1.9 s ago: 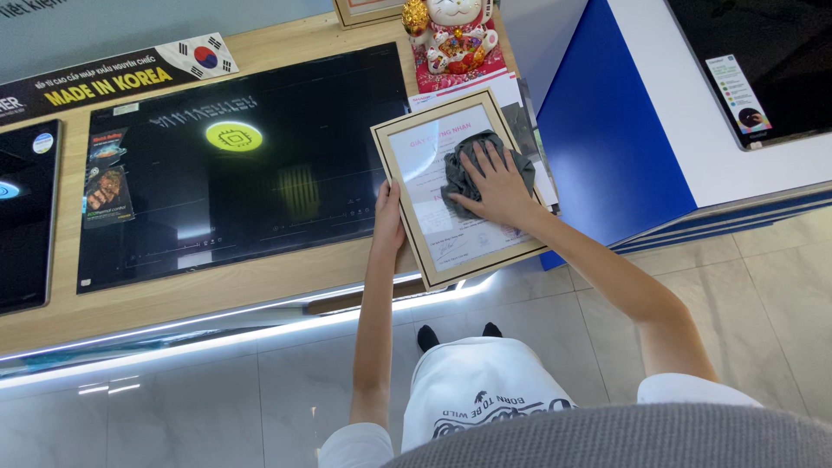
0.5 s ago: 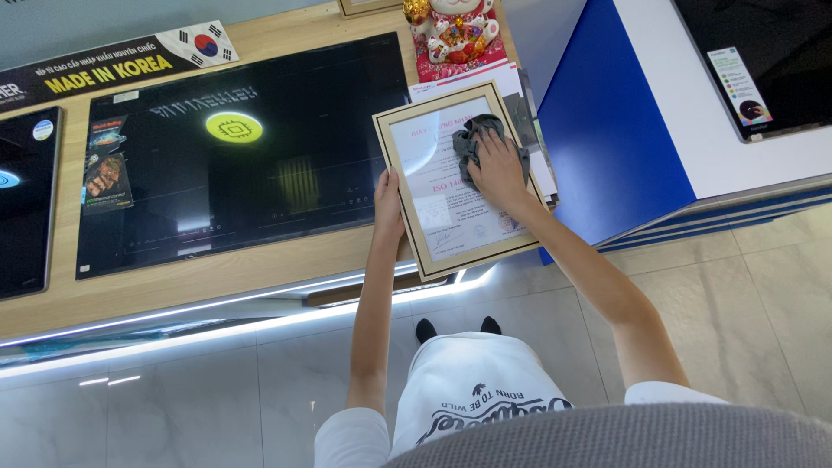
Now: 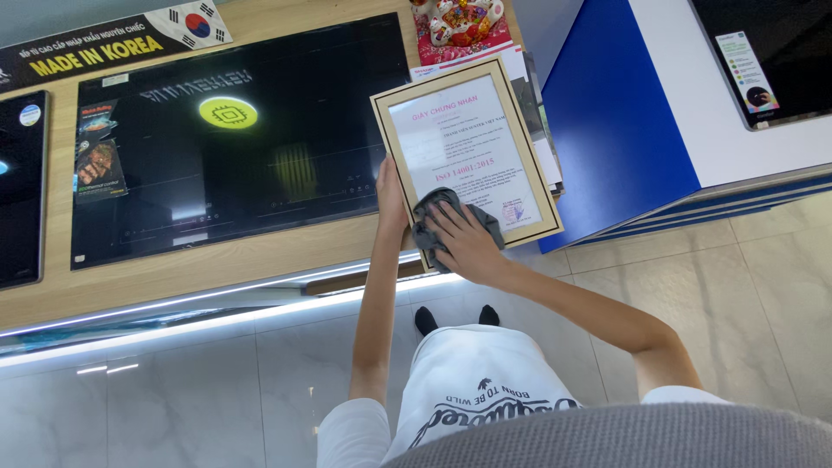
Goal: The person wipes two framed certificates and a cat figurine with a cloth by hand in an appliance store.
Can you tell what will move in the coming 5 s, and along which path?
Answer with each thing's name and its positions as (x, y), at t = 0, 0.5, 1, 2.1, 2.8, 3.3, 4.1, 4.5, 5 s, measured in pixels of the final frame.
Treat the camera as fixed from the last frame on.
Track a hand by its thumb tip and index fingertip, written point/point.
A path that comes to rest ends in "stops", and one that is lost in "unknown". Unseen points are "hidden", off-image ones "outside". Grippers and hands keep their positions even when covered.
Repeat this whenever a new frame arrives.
gray cloth: (455, 229) (428, 174) (437, 115) (423, 154) (489, 177) (445, 143) (447, 206) (511, 212) (479, 94)
left hand: (392, 159)/(402, 152) (387, 159)/(398, 149) (392, 158)/(400, 155) (373, 158)/(400, 151) (401, 151)/(406, 152) (393, 157)/(391, 142) (395, 157)/(404, 147) stops
right hand: (437, 253)/(430, 220) (416, 192)/(396, 167) (425, 123)/(417, 89) (403, 167)/(398, 135) (476, 194)/(476, 165) (427, 163)/(427, 126) (434, 230)/(425, 198) (492, 236)/(496, 198) (455, 109)/(465, 73)

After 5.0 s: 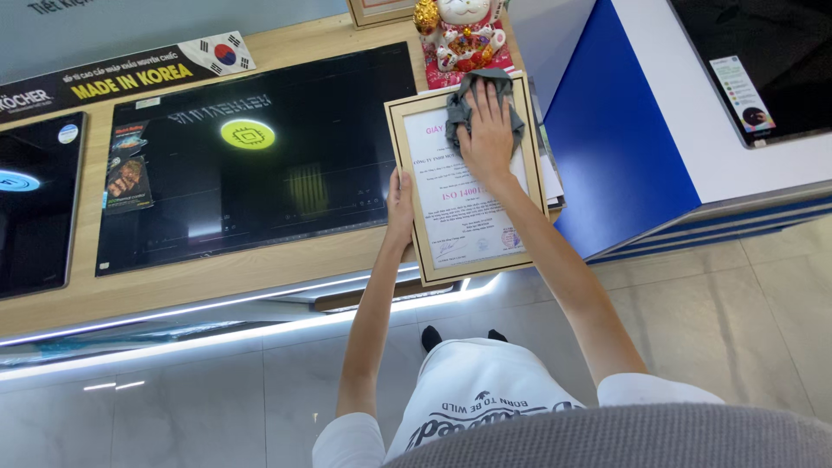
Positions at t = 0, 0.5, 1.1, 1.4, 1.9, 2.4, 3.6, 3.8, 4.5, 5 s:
gold-framed ISO 14001 certificate: (468, 178) (469, 184) (466, 189) (471, 192) (469, 192) (468, 196) (473, 167) (470, 159) (473, 161) (469, 168)
gray cloth: (484, 112) (435, 125) (468, 139) (427, 150) (444, 230) (436, 152) (503, 159) (493, 148) (443, 122) (490, 112)
left hand: (406, 174)/(412, 164) (404, 175)/(411, 164) (402, 179)/(411, 169) (404, 183)/(410, 170) (397, 184)/(406, 172) (401, 187)/(409, 175) (407, 158)/(419, 152) (396, 155)/(405, 147) stops
right hand: (460, 126)/(470, 93) (426, 148)/(421, 110) (448, 151)/(459, 121) (411, 170)/(413, 139) (429, 250)/(423, 217) (421, 176)/(415, 136) (481, 177)/(498, 142) (471, 165)/(485, 130) (425, 134)/(439, 97) (471, 124)/(483, 87)

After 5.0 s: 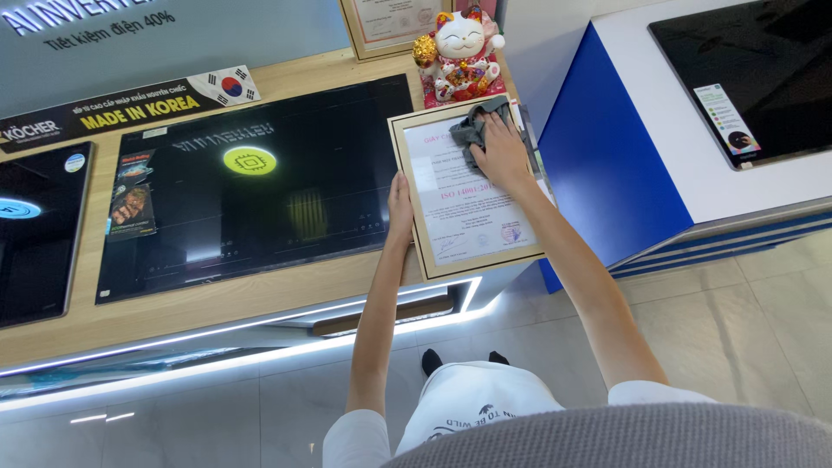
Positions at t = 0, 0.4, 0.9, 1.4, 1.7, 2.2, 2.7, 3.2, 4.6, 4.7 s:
gold-framed ISO 14001 certificate: (469, 189) (469, 182) (469, 177) (466, 190) (468, 186) (465, 175) (343, 212) (307, 233) (325, 246) (325, 246)
gray cloth: (487, 135) (504, 199) (450, 226) (449, 137) (490, 181) (533, 168) (407, 184) (362, 200) (513, 17) (505, 7)
left hand: (402, 176)/(407, 169) (401, 175)/(409, 169) (400, 176)/(407, 168) (402, 180)/(411, 170) (401, 176)/(410, 168) (399, 173)/(405, 172) (281, 214)/(285, 217) (253, 232)/(251, 244) (338, 4)/outside outside
right hand: (470, 146)/(480, 112) (484, 214)/(498, 180) (433, 253)/(429, 215) (434, 150)/(437, 117) (475, 198)/(484, 162) (514, 158)/(522, 150) (387, 183)/(396, 178) (349, 203)/(362, 193) (506, 1)/outside outside

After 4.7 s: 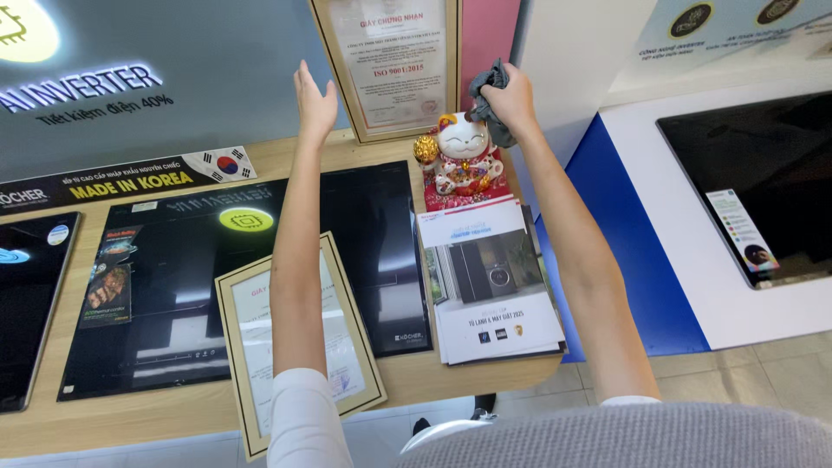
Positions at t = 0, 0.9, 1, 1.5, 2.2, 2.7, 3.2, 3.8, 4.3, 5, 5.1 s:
gold-framed ISO 9001 certificate: (393, 61) (392, 56) (392, 57) (332, 42) (290, 175) (436, 277) (446, 306) (450, 299) (462, 306) stops
gray cloth: (491, 104) (458, 83) (458, 84) (420, 68) (401, 164) (521, 259) (510, 282) (484, 276) (417, 290) (437, 290) (429, 285)
left hand: (331, 78)/(304, 57) (350, 83)/(318, 51) (352, 79)/(317, 56) (287, 72)/(240, 42) (233, 183)/(177, 159) (357, 264)/(348, 235) (370, 289)/(371, 275) (375, 269)/(395, 267) (387, 280)/(401, 271) (384, 275)/(401, 281) (383, 275)/(397, 281)
right hand: (486, 87)/(497, 79) (451, 72)/(461, 30) (451, 70)/(454, 33) (415, 53)/(409, 13) (387, 148)/(384, 139) (507, 242)/(501, 234) (501, 268)/(496, 261) (458, 283)/(477, 248) (397, 306)/(399, 272) (417, 301)/(434, 278) (402, 296)/(414, 269)

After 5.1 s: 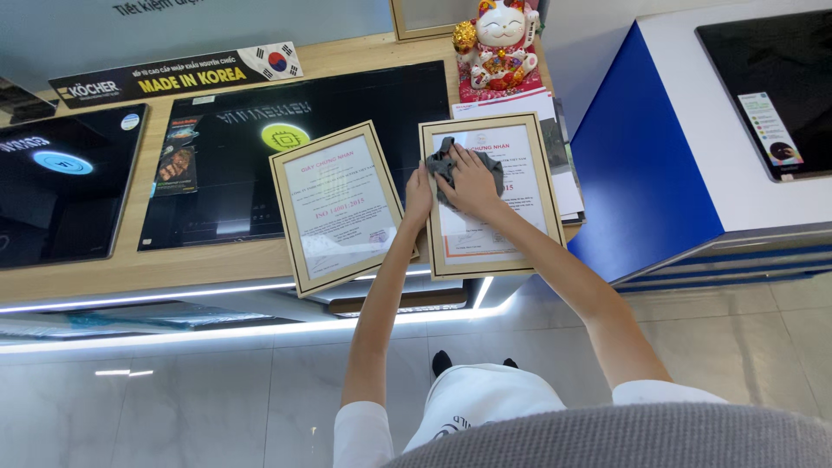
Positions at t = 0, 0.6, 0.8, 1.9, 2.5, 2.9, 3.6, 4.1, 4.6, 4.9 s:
gold-framed ISO 9001 certificate: (491, 194) (489, 188) (487, 187) (486, 175) (497, 182) (495, 184) (489, 180) (491, 186) (489, 192) (495, 193)
gray cloth: (463, 172) (512, 203) (468, 165) (528, 216) (463, 137) (447, 148) (526, 236) (504, 139) (469, 148) (522, 139)
left hand: (419, 163)/(431, 175) (424, 162)/(432, 172) (423, 161)/(429, 173) (425, 152)/(433, 164) (428, 160)/(432, 167) (428, 162)/(431, 158) (423, 159)/(432, 171) stops
right hand: (438, 178)/(450, 157) (484, 207)/(502, 192) (445, 170)/(455, 152) (511, 228)/(520, 207) (441, 142)/(455, 124) (432, 160)/(434, 138) (516, 255)/(532, 245) (488, 145)/(503, 132) (456, 156)/(466, 135) (501, 145)/(520, 131)

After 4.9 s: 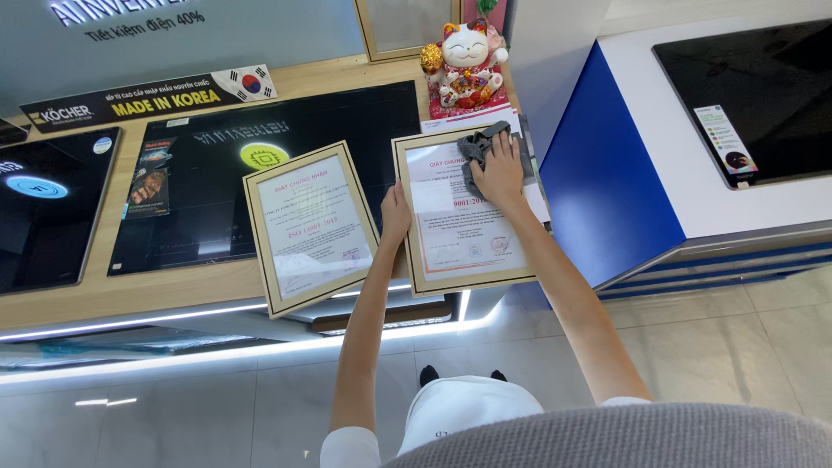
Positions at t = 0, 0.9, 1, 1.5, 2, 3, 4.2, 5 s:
gray cloth: (491, 156) (444, 259) (438, 232) (447, 203) (470, 166) (461, 159) (444, 190) (444, 186)
right hand: (472, 163)/(489, 148) (436, 280)/(432, 251) (428, 248)/(429, 220) (436, 220)/(449, 205) (460, 175)/(479, 154) (448, 168)/(460, 133) (433, 202)/(443, 171) (431, 197)/(439, 170)

